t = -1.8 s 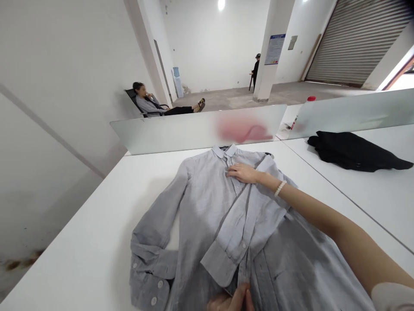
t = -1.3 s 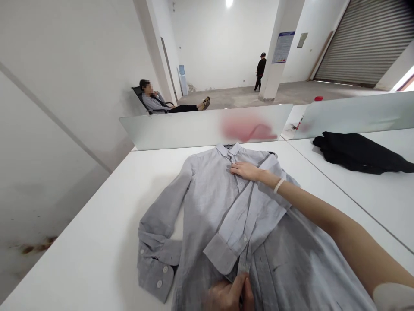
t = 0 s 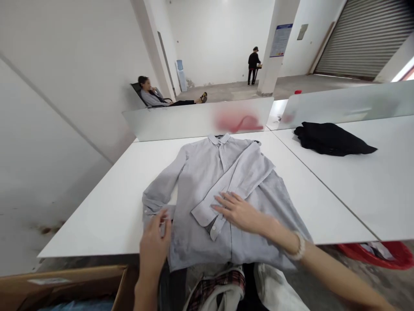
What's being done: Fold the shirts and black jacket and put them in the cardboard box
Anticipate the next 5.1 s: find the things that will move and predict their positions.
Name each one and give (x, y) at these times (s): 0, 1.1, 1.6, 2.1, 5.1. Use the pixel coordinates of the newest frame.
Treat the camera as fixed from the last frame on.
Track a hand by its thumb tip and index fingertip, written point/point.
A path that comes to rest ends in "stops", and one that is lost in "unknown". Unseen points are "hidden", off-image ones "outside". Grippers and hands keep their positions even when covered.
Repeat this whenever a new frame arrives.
left hand: (171, 218)/(168, 210) (115, 199)/(116, 200) (77, 218)/(85, 221) (118, 187)/(108, 191) unknown
right hand: (224, 214)/(210, 206) (211, 239)/(203, 225) (211, 239)/(203, 226) (211, 239)/(203, 226) (270, 202)/(266, 200)

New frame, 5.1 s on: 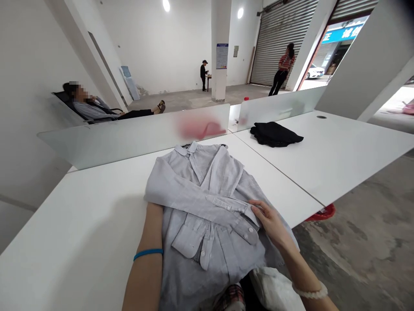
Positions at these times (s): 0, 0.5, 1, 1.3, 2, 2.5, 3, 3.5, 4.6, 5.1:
light gray button-up shirt: (207, 212) (208, 210) (209, 211) (209, 211) (210, 211) (209, 209) (211, 210) (212, 207) (215, 218) (227, 258)
right hand: (252, 205)/(247, 203) (233, 237)/(230, 211) (237, 229)/(231, 215) (238, 232)/(232, 217) (246, 219)/(242, 210) (257, 208)/(256, 209) (247, 214)/(244, 200) (250, 212)/(245, 200) (294, 242)/(286, 238) outside

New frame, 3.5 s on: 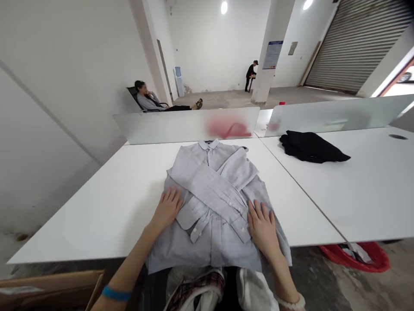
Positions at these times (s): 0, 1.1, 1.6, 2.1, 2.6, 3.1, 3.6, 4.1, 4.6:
light gray button-up shirt: (215, 199) (214, 207) (215, 244) (212, 221) (208, 181) (208, 179) (213, 203) (216, 206) (216, 206)
left hand: (181, 202)/(180, 191) (164, 262)/(162, 246) unknown
right hand: (250, 214)/(249, 202) (287, 258)/(281, 252) outside (312, 235)/(296, 230) (225, 181)/(227, 172) (237, 181)/(239, 173) (251, 207)/(252, 195) (209, 223)/(207, 203) (268, 212)/(268, 198)

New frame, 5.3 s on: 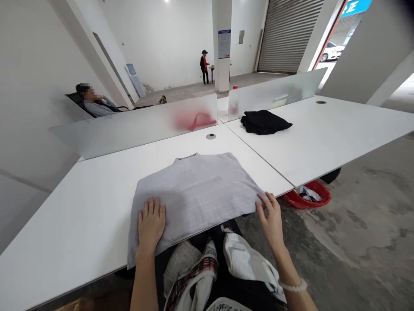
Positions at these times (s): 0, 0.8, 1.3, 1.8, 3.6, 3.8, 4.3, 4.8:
light gray button-up shirt: (195, 194) (218, 199) (214, 203) (180, 202) (190, 230) (188, 240) outside hidden
left hand: (162, 209)/(157, 201) (234, 215)/(231, 204) (229, 193)/(224, 185) (135, 225)/(151, 213) (172, 262)/(184, 260) (170, 283)/(187, 257) outside unknown
right hand: (258, 205)/(258, 196) (302, 215)/(286, 206) (270, 203)/(273, 200) (162, 242)/(153, 228) (205, 196)/(205, 191) (205, 204)/(208, 192) (85, 274)/(99, 228) unknown

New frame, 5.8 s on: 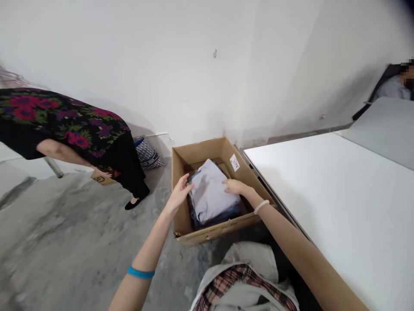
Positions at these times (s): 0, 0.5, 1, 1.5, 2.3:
light gray button-up shirt: (212, 191) (232, 194) hidden hidden hidden
left hand: (194, 184)/(190, 175) (301, 234)/(306, 233) outside unknown
right hand: (225, 190)/(220, 183) outside unknown

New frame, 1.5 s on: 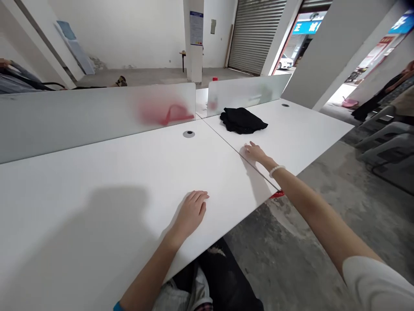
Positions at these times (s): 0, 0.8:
black jacket: (242, 121) (230, 126)

